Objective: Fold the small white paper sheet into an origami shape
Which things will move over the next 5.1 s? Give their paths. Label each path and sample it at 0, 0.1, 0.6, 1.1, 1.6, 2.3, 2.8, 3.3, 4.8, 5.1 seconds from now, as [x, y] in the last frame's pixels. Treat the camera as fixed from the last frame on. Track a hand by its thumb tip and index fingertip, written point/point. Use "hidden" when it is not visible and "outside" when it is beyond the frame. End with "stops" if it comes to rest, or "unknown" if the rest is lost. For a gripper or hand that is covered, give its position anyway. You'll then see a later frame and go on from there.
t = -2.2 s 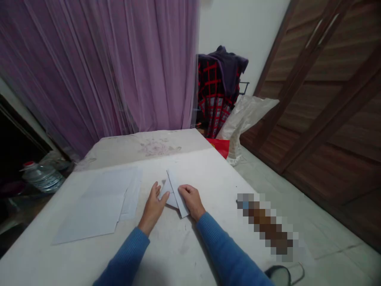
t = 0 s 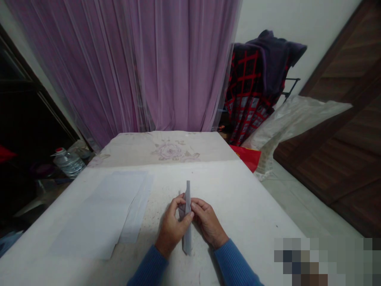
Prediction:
small folded white paper: [188, 216] [187, 217] [186, 216] [186, 211] [184, 209] [184, 217] [187, 221] [188, 222] [186, 230] [187, 229]
left hand: [191, 213]/[186, 204] [189, 212]/[186, 204] [188, 209]/[184, 203] [185, 209]/[183, 200] [184, 206]/[179, 199] [173, 212]/[178, 201] [173, 224]/[187, 218] [175, 223]/[181, 222] [174, 234]/[171, 238] [178, 228]/[171, 234]
right hand: [191, 204]/[186, 203] [190, 204]/[186, 202] [189, 202]/[184, 202] [189, 207]/[192, 199] [188, 208]/[188, 198] [192, 211]/[191, 202] [193, 213]/[188, 214] [204, 219]/[186, 218] [193, 237]/[194, 237] [189, 228]/[198, 235]

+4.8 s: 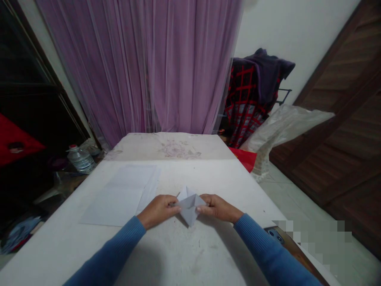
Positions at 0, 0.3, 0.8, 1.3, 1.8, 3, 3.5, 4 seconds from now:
left hand: [181, 209]/[177, 213] [183, 206]/[177, 213] [181, 199]/[179, 200] [177, 201]/[176, 204] [185, 194]/[180, 199] [182, 199]/[190, 192] [180, 198]/[183, 191] [183, 202]/[180, 197]
right hand: [196, 210]/[196, 213] [192, 208]/[198, 215] [196, 194]/[197, 203] [195, 196]/[198, 205] [196, 196]/[197, 187] [195, 189]/[193, 191] [191, 196]/[187, 196] [193, 198]/[192, 192]

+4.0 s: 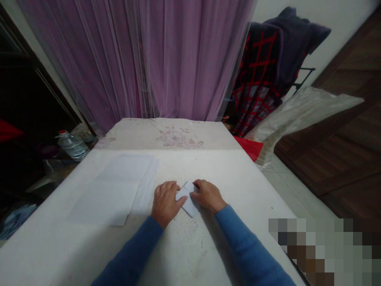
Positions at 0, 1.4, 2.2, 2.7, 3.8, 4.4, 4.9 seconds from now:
left hand: [184, 197]/[181, 191] [189, 211]/[192, 205] [193, 214]/[198, 212] [194, 216]/[196, 219] [196, 215]/[195, 217] [193, 210]/[192, 208] [190, 209]/[190, 211]
right hand: [194, 192]/[193, 185] [207, 215]/[197, 206] [207, 215]/[195, 210] [206, 215]/[194, 209] [206, 215]/[198, 213] [206, 213]/[198, 211] [197, 226]/[192, 211]

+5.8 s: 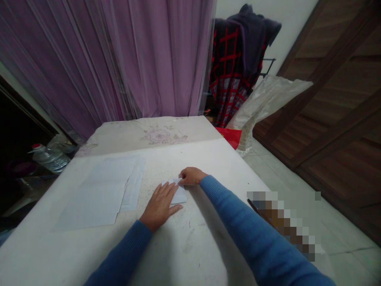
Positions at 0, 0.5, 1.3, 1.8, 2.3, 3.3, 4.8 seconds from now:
small folded white paper: [178, 191] [185, 182] [186, 199] [186, 203] [185, 198] [191, 199] [188, 197]
left hand: [180, 206]/[178, 187] [177, 189]/[181, 186] [183, 205]/[183, 190] [188, 221]/[184, 195] [179, 217]/[180, 199] [188, 204]/[190, 190] [183, 209]/[182, 191]
right hand: [180, 183]/[180, 182] [191, 174]/[189, 181] [183, 184]/[181, 182] [184, 194]/[177, 185] [193, 200]/[186, 187] [197, 221]/[188, 207] [198, 229]/[189, 214]

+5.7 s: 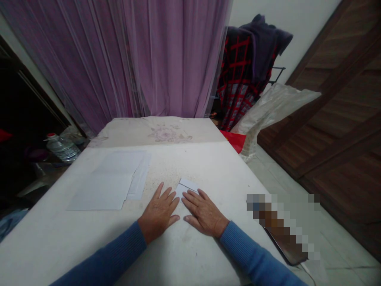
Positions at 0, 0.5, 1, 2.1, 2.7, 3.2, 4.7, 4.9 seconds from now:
small folded white paper: [185, 190] [186, 192] [187, 191] [191, 194] [187, 194] [189, 185] [181, 175] [183, 175]
left hand: [180, 218]/[181, 200] [179, 220]/[181, 202] [184, 202]/[180, 202] [185, 204]/[185, 187] [181, 190]/[178, 185] [180, 181]/[184, 182] unknown
right hand: [185, 219]/[180, 199] [196, 228]/[188, 206] [198, 229]/[189, 208] [197, 205]/[197, 189] [195, 191]/[196, 186] [199, 172]/[195, 172] [190, 178]/[185, 174] [192, 180]/[187, 170]

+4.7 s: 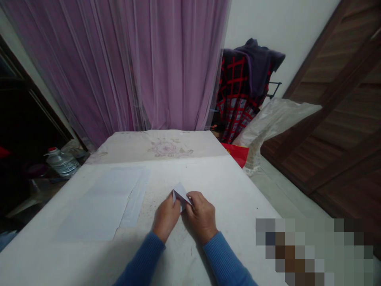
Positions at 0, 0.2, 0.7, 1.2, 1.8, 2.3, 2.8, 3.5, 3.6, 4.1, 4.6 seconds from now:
small folded white paper: [182, 196] [184, 196] [186, 198] [185, 201] [184, 201] [184, 202] [186, 201] [187, 199] [188, 199] [187, 202] [183, 202]
right hand: [191, 201]/[186, 196] [194, 202]/[188, 190] [200, 197]/[193, 188] [202, 204]/[192, 195] [200, 206]/[190, 201] [196, 211]/[192, 202] stops

